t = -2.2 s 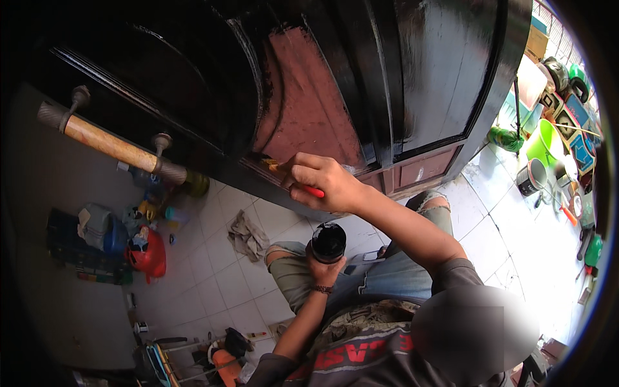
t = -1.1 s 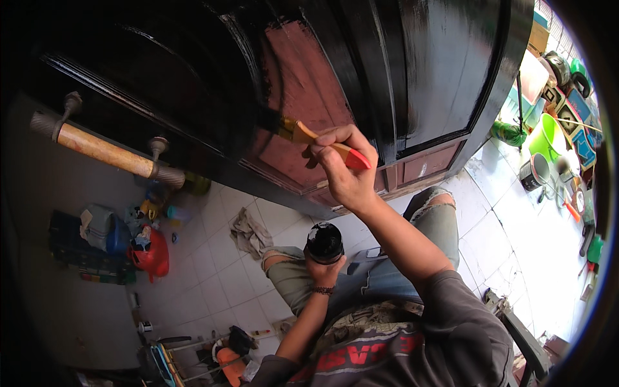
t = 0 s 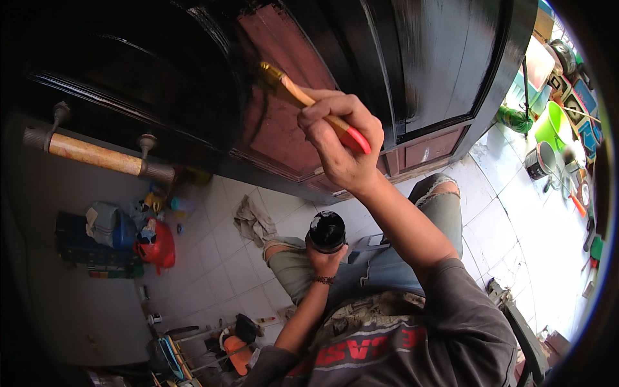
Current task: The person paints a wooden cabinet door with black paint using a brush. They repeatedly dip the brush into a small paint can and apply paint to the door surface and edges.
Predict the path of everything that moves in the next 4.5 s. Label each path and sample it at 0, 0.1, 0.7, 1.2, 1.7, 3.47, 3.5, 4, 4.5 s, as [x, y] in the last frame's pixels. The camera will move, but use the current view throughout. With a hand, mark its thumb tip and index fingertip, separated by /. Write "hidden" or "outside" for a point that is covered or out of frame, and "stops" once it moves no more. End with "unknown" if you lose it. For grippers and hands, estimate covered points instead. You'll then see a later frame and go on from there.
wooden paintbrush with red tip: [305, 100] [287, 96] [292, 155] [276, 47] [275, 174] [263, 175] [265, 166] [263, 145] [278, 159]
small black paint can: [327, 232] [327, 231] [328, 233] [327, 233] [328, 233] [267, 257] [267, 259] [271, 251] [272, 245]
left hand: [345, 246]/[317, 229] [345, 246]/[316, 228] [346, 245]/[317, 228] [347, 245]/[319, 229] [346, 244]/[317, 227] [294, 255]/[260, 250] [294, 255]/[260, 251] [295, 250]/[261, 245] [297, 246]/[263, 240]
right hand: [301, 123]/[300, 115] [294, 120]/[292, 114] [296, 160]/[293, 157] [289, 72]/[282, 67] [286, 191]/[281, 188] [277, 194]/[269, 194] [281, 183]/[273, 182] [271, 165]/[269, 166] [284, 155]/[281, 156]

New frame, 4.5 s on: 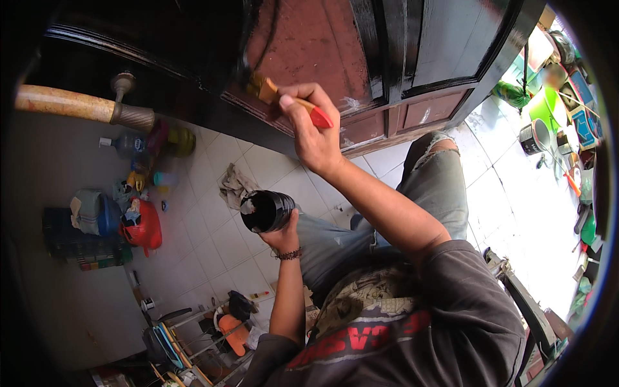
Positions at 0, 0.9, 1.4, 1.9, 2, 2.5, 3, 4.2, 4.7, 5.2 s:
wooden paintbrush with red tip: [282, 99] [329, 105] [294, 81] [280, 75] [262, 90] [272, 112] [339, 23] [278, 95] [243, 132] [297, 90]
right hand: [290, 93]/[285, 97] [373, 109]/[337, 99] [303, 110]/[303, 87] [273, 110]/[281, 78] [268, 121]/[272, 89] [288, 138]/[285, 106] [340, 46]/[339, 18] [273, 136]/[279, 93] [257, 160]/[248, 129] [302, 109]/[304, 83]

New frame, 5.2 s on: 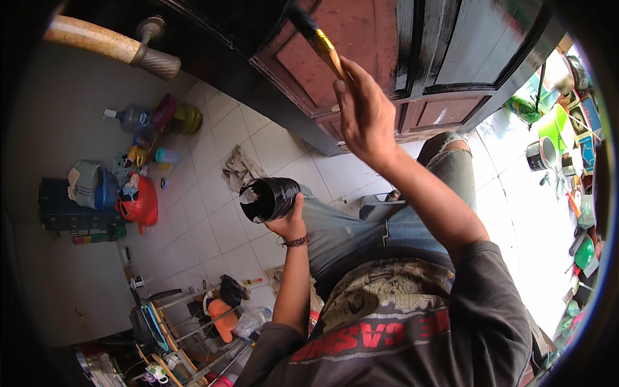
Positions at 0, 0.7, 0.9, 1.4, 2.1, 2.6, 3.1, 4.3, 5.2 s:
wooden paintbrush with red tip: [334, 63] [254, 117] [277, 87] [267, 107] [318, 59] [356, 36] [308, 36] [363, 184] [375, 195]
small black paint can: [269, 199] [261, 210] [264, 206] [265, 205] [267, 204] [265, 206] [267, 203] [340, 185] [353, 190]
left hand: [298, 193]/[260, 191] [290, 201]/[255, 199] [292, 200]/[257, 198] [294, 199]/[256, 197] [296, 199]/[259, 196] [294, 199]/[259, 197] [295, 199]/[258, 196] [345, 187]/[307, 171] [351, 190]/[323, 175]
right hand: [337, 83]/[342, 57] [267, 119]/[273, 104] [278, 107]/[282, 94] [275, 111]/[275, 102] [326, 80]/[315, 63] [342, 57]/[355, 35] [321, 53]/[315, 35] [379, 189]/[364, 184] [389, 190]/[383, 191]

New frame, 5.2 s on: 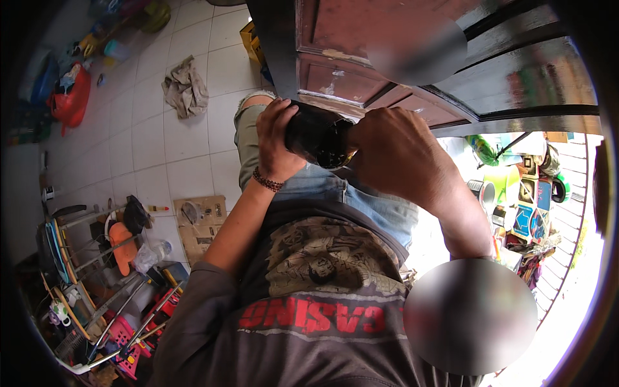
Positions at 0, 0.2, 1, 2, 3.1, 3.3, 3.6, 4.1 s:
wooden paintbrush with red tip: [352, 148] [346, 138] [349, 136] [349, 127] [383, 42] [368, 4] [295, 3] [335, 5]
small black paint can: [316, 135] [315, 132] [314, 128] [315, 128] [260, 109] [234, 118] [224, 126] [233, 120]
left hand: [311, 136]/[293, 106] [308, 134]/[289, 105] [304, 130]/[287, 104] [299, 130]/[289, 105] [287, 130]/[244, 100] [264, 134]/[222, 111] [259, 137]/[212, 115] [266, 134]/[223, 108]
right hand: [371, 148]/[362, 148] [372, 136]/[363, 137] [369, 142]/[347, 138] [369, 127]/[362, 129] [373, 68]/[381, 48] [347, 29]/[375, 5] [292, 45]/[309, 3] [351, 27]/outside

